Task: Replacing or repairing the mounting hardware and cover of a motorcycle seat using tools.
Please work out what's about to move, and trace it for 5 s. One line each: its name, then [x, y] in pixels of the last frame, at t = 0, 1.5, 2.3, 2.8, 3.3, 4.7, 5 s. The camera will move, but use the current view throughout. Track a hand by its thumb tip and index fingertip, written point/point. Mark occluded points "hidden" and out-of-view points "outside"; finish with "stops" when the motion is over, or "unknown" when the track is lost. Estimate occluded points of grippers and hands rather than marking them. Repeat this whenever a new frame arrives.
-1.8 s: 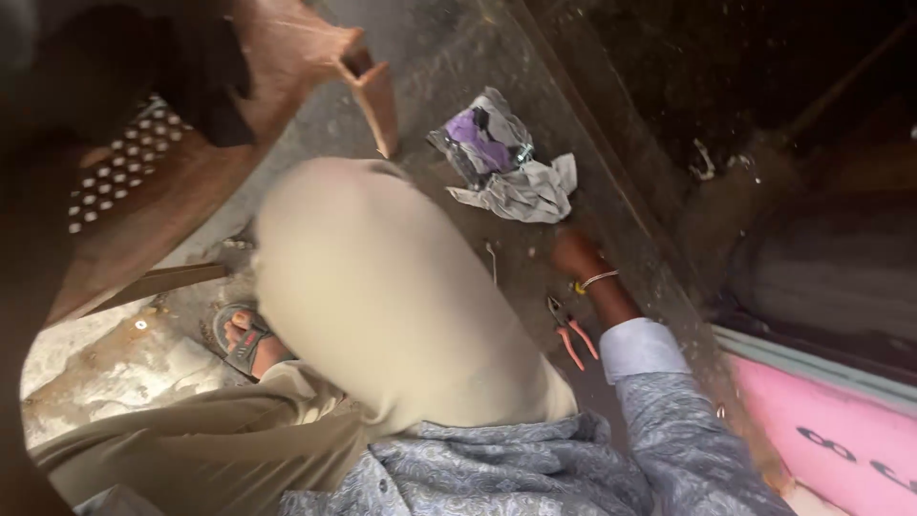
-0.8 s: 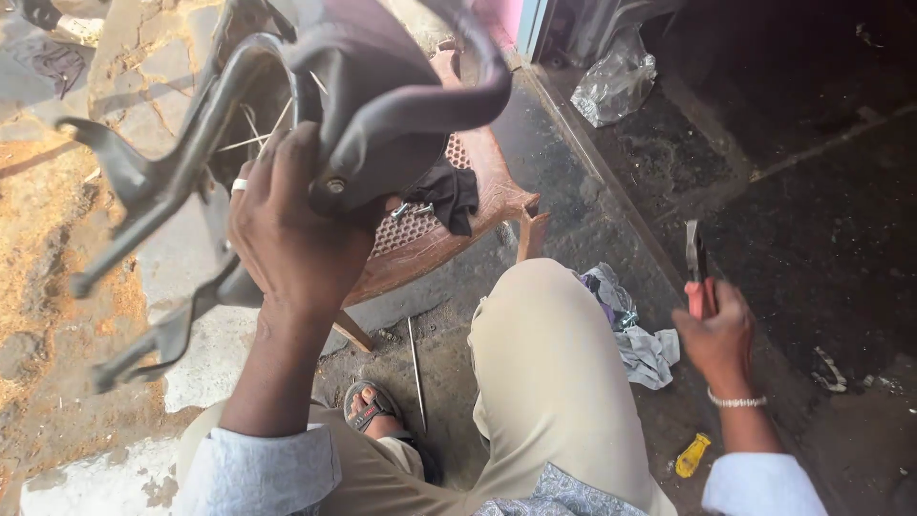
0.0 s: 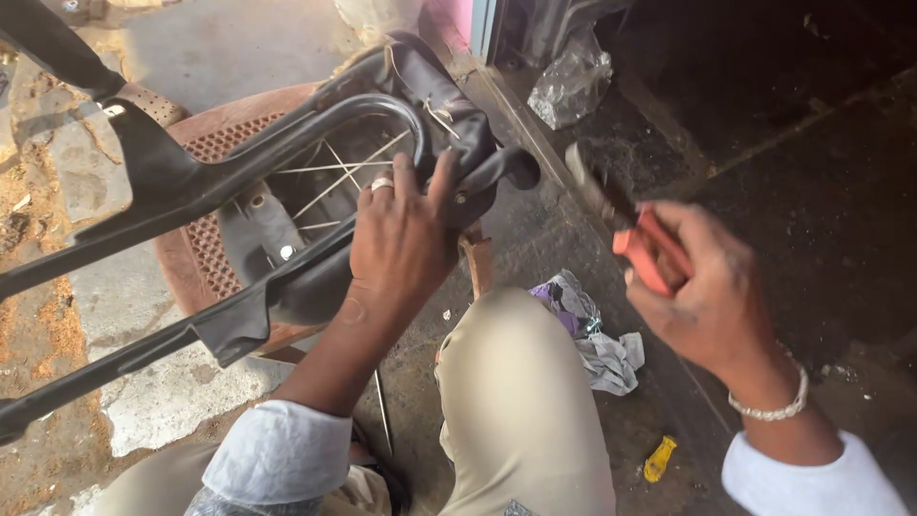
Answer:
black motorcycle seat with metal frame: [308, 193] [307, 196] hidden hidden [353, 202] stops
red-handled pliers: [638, 236] [483, 265] [597, 471] [610, 456] [610, 456] hidden hidden
left hand: [454, 230]/[449, 146] [438, 217]/[430, 170] unknown
right hand: [631, 274]/[649, 214] [538, 284]/[518, 296] [570, 503]/[572, 495] [597, 334]/[597, 333] [602, 317]/[609, 311] [425, 341]/[422, 322] [428, 344]/[415, 319]

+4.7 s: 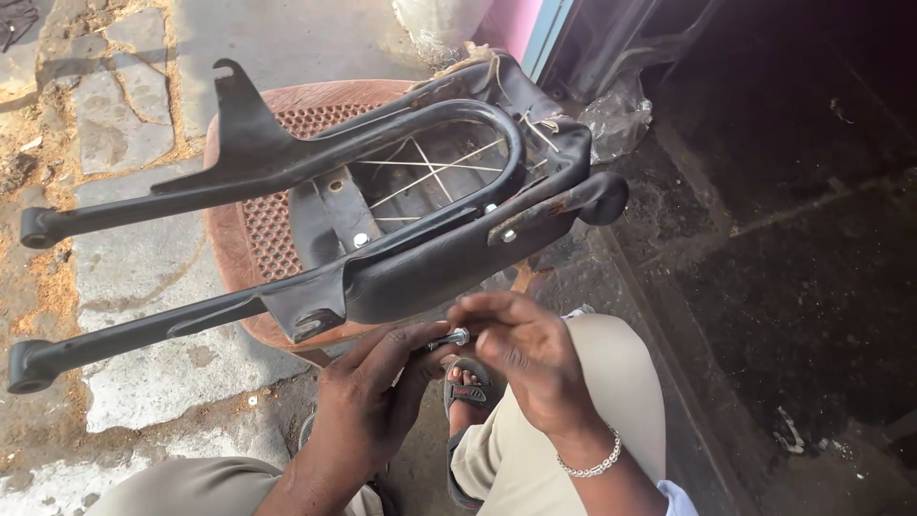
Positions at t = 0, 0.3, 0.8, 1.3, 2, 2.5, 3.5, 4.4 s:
black motorcycle seat with metal frame: [394, 208] [394, 208] [394, 208] [394, 208] [394, 208] [394, 208] [394, 208] [365, 154]
long thin metal rod: hidden hidden hidden hidden hidden hidden [377, 351] [585, 246]
small silver bolt: [451, 338] [464, 338] [463, 347] [466, 348] [467, 345] [457, 319] [501, 252] [479, 90]
left hand: [435, 360]/[440, 324] [451, 359]/[453, 325] [453, 323]/[436, 345] [446, 320]/[440, 382] [444, 317]/[440, 373] [441, 302]/[446, 345] [491, 271]/[509, 234] [477, 152]/[495, 106]
right hand: [483, 340]/[478, 321] [488, 343]/[469, 318] [478, 357]/[472, 336] [486, 358]/[481, 336] [488, 349]/[485, 333] [478, 338]/[474, 324] [422, 357]/[427, 365] [598, 263]/[576, 230]

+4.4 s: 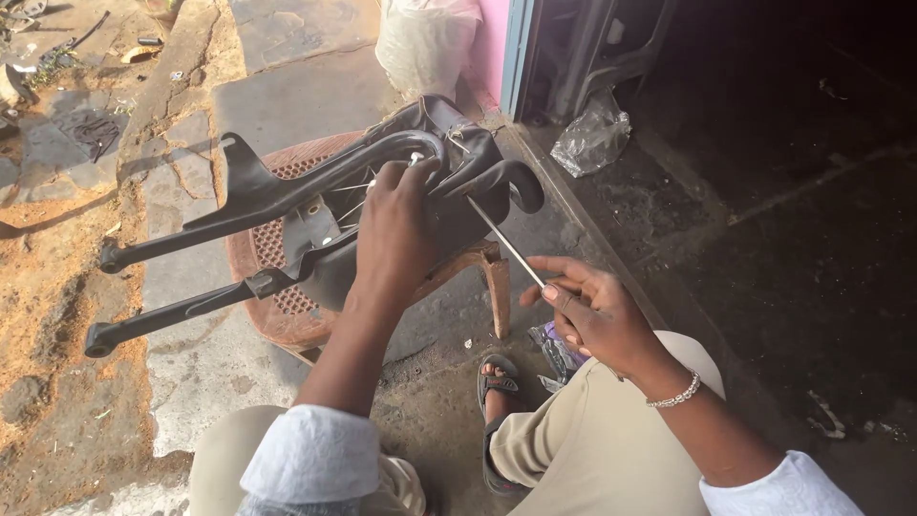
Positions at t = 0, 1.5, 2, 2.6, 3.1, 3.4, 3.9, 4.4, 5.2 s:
black motorcycle seat with metal frame: [358, 215] [346, 227] [346, 231] [348, 236] [349, 230] [346, 235] [341, 237] [341, 237] [334, 231]
long thin metal rod: [537, 280] [533, 275] [558, 277] [552, 270] [639, 314] [671, 363] hidden hidden hidden
small silver bolt: [417, 158] [449, 174] [450, 176] [447, 176] [445, 172] [449, 182] [456, 201] [438, 210] [467, 228]
left hand: [423, 207]/[433, 169] [476, 219]/[456, 201] [477, 219]/[454, 202] [464, 212]/[446, 198] [472, 217]/[454, 198] [454, 216]/[461, 177] [439, 207]/[438, 188] [438, 194]/[426, 193] [414, 211]/[434, 187]
right hand: [545, 295]/[529, 266] [520, 267]/[510, 251] [516, 245]/[505, 239] [515, 234]/[499, 242] [610, 291]/[596, 279] [671, 382]/[676, 377] [623, 231]/[609, 229] [442, 215]/[442, 205] [477, 232]/[482, 231]

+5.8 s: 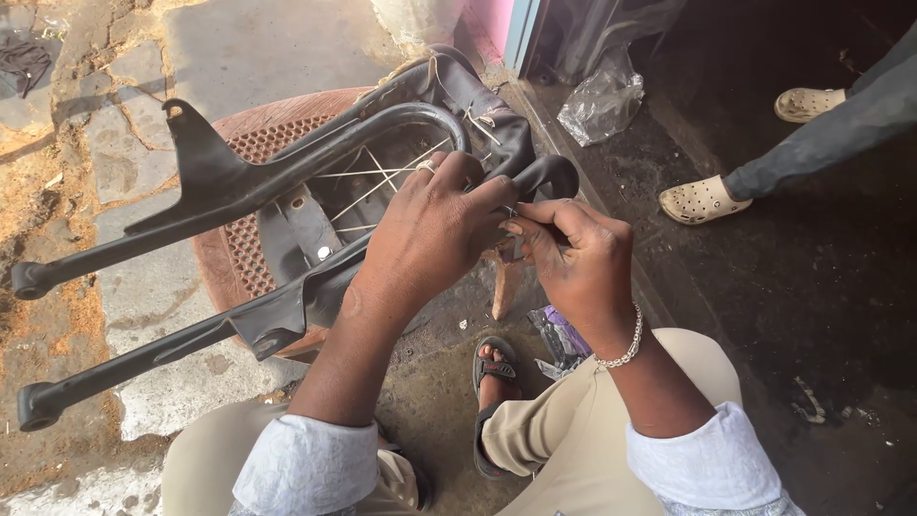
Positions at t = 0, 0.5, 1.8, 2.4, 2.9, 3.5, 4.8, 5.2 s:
black motorcycle seat with metal frame: [344, 212] [345, 209] [447, 208] [366, 204] [360, 202] [356, 207] stops
red-handled pliers: hidden hidden [600, 450] [515, 271] [524, 258] [594, 320] [545, 273] [584, 317]
small silver bolt: [510, 212] [511, 209] [550, 237] [516, 220] stops
left hand: [503, 230]/[509, 194] [497, 221]/[506, 188] [523, 235]/[530, 221] [501, 228]/[499, 201] [503, 218]/[499, 195] [505, 225]/[514, 187] [505, 226]/[516, 179] [503, 219]/[492, 164]
right hand: [515, 220]/[522, 215] [510, 221]/[528, 213] [585, 472]/[590, 461] [504, 289]/[513, 260] [511, 264]/[522, 269] [508, 287]/[522, 266] [510, 275]/[529, 270] [520, 289]/[543, 286]

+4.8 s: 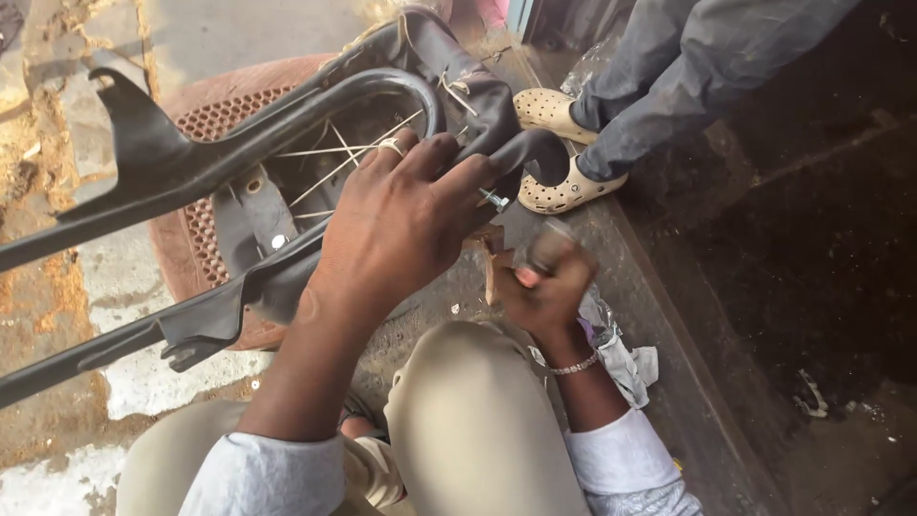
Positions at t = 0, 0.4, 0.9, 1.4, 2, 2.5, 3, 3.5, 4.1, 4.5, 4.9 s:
red-handled pliers: [537, 262] [580, 311] [555, 300] [543, 262] [599, 310] [576, 286] [558, 262] [511, 250] [584, 281] [496, 226] [558, 267]
left hand: [482, 213]/[493, 158] [483, 204]/[466, 141] [487, 212]/[468, 148] [487, 201]/[468, 143] [473, 205]/[461, 149] [484, 198]/[464, 138] [474, 199]/[463, 148] [479, 203]/[461, 151] [475, 194]/[462, 149] [472, 199]/[457, 152] [468, 193]/[458, 148]
right hand: [499, 265]/[519, 259] [511, 279]/[535, 277] [510, 268]/[530, 266] [501, 253]/[523, 253] [495, 261]/[523, 267] [506, 252]/[531, 253] [505, 257]/[522, 253] [492, 253]/[508, 255] [512, 254]/[530, 257] [493, 255]/[514, 254] [499, 244]/[522, 242]

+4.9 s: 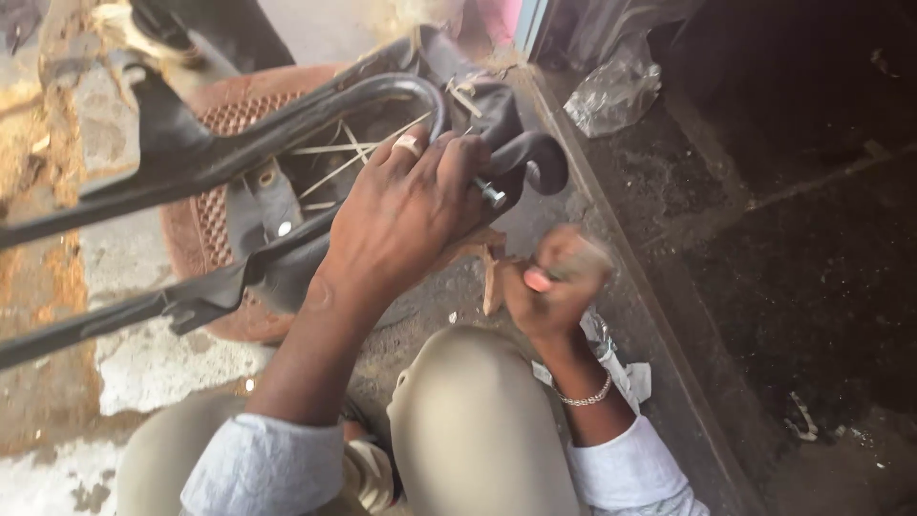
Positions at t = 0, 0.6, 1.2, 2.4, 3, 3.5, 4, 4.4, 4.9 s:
black motorcycle seat with metal frame: [315, 186] [301, 187] [322, 199] [304, 226] [303, 214] [310, 220] [301, 218] [298, 216] [333, 201]
red-handled pliers: [556, 271] [627, 301] [567, 270] [573, 237] [524, 219] [574, 233] [678, 371] [607, 252] [613, 437]
small silver bolt: [491, 192] [485, 187] [490, 180] [486, 173] [481, 167] [484, 176] [482, 173] [480, 181] [496, 190]
left hand: [475, 193]/[468, 150] [480, 190]/[457, 129] [480, 203]/[443, 139] [476, 227]/[439, 144] [472, 225]/[441, 137] [470, 229]/[439, 145] [473, 230]/[438, 147] [482, 220]/[458, 121] [478, 207]/[495, 187]
right hand: [500, 246]/[522, 245] [608, 310]/[613, 294] [553, 293]/[569, 278] [544, 273]/[568, 253] [528, 262]/[551, 242] [527, 259]/[555, 261] [540, 282]/[573, 287] [566, 275]/[590, 264] [599, 430]/[603, 430]

